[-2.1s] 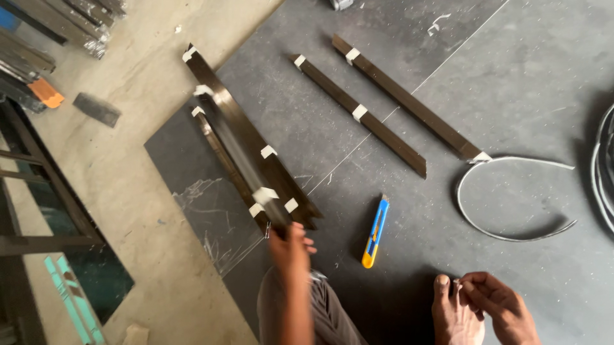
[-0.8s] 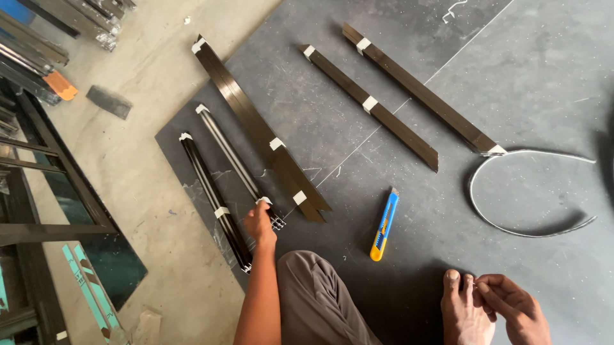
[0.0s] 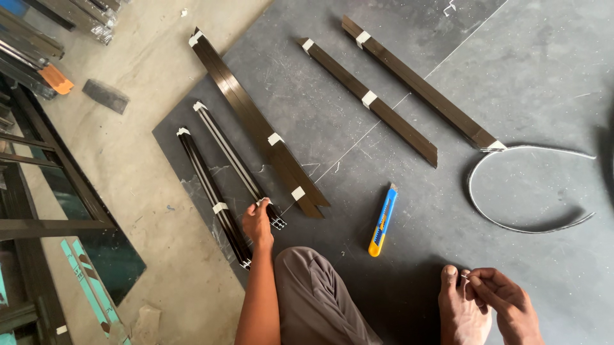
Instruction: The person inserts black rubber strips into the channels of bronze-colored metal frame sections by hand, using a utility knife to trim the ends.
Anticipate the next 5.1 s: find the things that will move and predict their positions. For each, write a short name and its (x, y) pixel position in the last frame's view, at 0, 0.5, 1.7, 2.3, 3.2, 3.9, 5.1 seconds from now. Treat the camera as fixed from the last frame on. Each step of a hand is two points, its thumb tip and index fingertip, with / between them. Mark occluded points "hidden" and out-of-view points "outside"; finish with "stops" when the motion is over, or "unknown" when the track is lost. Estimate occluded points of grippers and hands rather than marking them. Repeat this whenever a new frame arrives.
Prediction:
short taped bronze frame bundle: (237, 163) (236, 163) (224, 187) stops
left hand: (264, 199)/(254, 202) (272, 204)/(261, 201) (257, 240)/(250, 240) (253, 210)/(233, 205) (311, 187)/(279, 183) (298, 182)/(289, 185) (287, 187)/(282, 193)
right hand: (478, 280)/(468, 278) (474, 278)/(463, 276) (457, 271)/(449, 270) (458, 274)/(453, 272) (431, 285)/(430, 275) (430, 281)/(431, 271) (432, 280)/(429, 268)

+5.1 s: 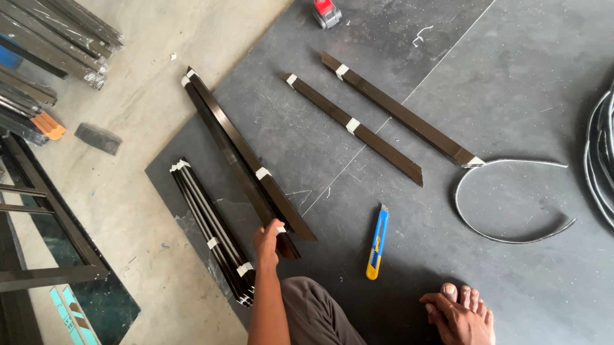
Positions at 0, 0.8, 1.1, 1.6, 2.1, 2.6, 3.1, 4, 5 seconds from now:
long taped bronze frame bundle: (238, 167) (240, 166) (237, 170) (219, 187) (229, 194) stops
long taped bronze frame bundle: (250, 155) (250, 155) (250, 155) (250, 155) (252, 155) (248, 163) (253, 161) (230, 183) (241, 190)
left hand: (280, 222)/(274, 228) (280, 221)/(267, 230) (279, 223)/(265, 230) (266, 236)/(250, 245) (296, 208)/(269, 205) (292, 215)/(278, 224) (299, 213)/(272, 214) (278, 230)/(242, 228) (402, 172)/(379, 161)
right hand: (431, 309)/(427, 296) (429, 308)/(426, 294) (429, 308)/(426, 297) (427, 306)/(427, 295) (429, 309)/(426, 297) (428, 306)/(425, 294) (428, 306)/(427, 294) (432, 309)/(434, 296) (453, 316)/(443, 289)

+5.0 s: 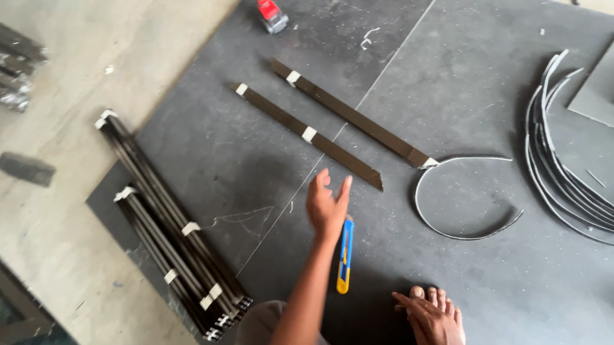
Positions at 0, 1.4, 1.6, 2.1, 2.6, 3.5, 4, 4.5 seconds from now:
short taped bronze frame bundle: (310, 135) (313, 208) (313, 209) (314, 214) (319, 213) (316, 209) stops
black rubber strip: (415, 197) (415, 197) (415, 197) (405, 283) outside outside outside outside
left hand: (349, 182)/(326, 173) (349, 252)/(347, 240) (349, 254)/(346, 243) (350, 259)/(349, 249) (353, 258)/(353, 246) (342, 257)/(348, 241) stops
right hand: (410, 314)/(399, 289) (441, 266)/(438, 257) (446, 255)/(448, 242) (444, 311)/(443, 309) (470, 299)/(473, 303) (416, 305)/(405, 318) (397, 326)/(396, 319) (403, 321)/(402, 320)

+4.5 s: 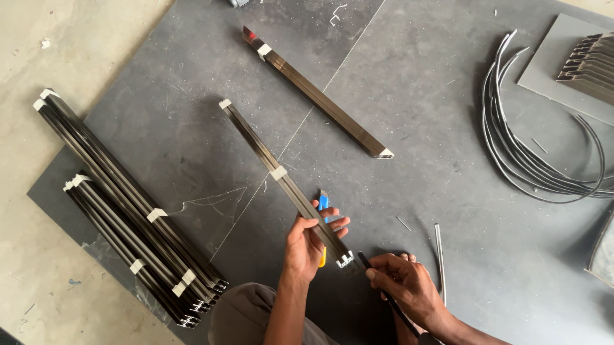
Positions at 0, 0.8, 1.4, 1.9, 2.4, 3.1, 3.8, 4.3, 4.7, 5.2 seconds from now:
short taped bronze frame bundle: (282, 177) (299, 164) stops
black rubber strip: (418, 335) (436, 257) (430, 323) (427, 323) (426, 323) (425, 329) (418, 332) stops
left hand: (311, 218)/(318, 201) (333, 207)/(325, 186) (334, 209)/(332, 184) (334, 208)/(334, 185) stops
right hand: (371, 271)/(369, 271) (397, 274)/(393, 269) (397, 266)/(388, 263) (397, 263)/(387, 267) (402, 264)/(391, 266) (392, 262)/(386, 275) (387, 256)/(380, 263) (391, 263)/(384, 268) (387, 259)/(387, 270) (385, 252)/(381, 260)

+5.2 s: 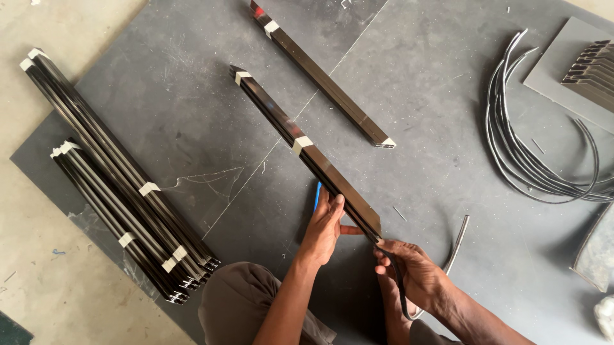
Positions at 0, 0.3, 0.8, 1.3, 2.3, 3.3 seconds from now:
black rubber strip: (412, 318) (415, 316) (411, 309) (415, 302) (397, 294) (389, 303)
small thin metal pin: (400, 214) (400, 214) (400, 214) (400, 214) (400, 215) (363, 225)
left hand: (340, 195)/(340, 174) (341, 194)/(342, 174) (343, 195)/(341, 173) (344, 196)/(343, 175) (339, 194)/(345, 181) (333, 189)/(349, 182)
right hand: (384, 240)/(380, 248) (389, 251)/(382, 256) (389, 248)/(383, 252) (391, 241)/(385, 244) (408, 218)/(415, 217) (374, 227)/(369, 218)

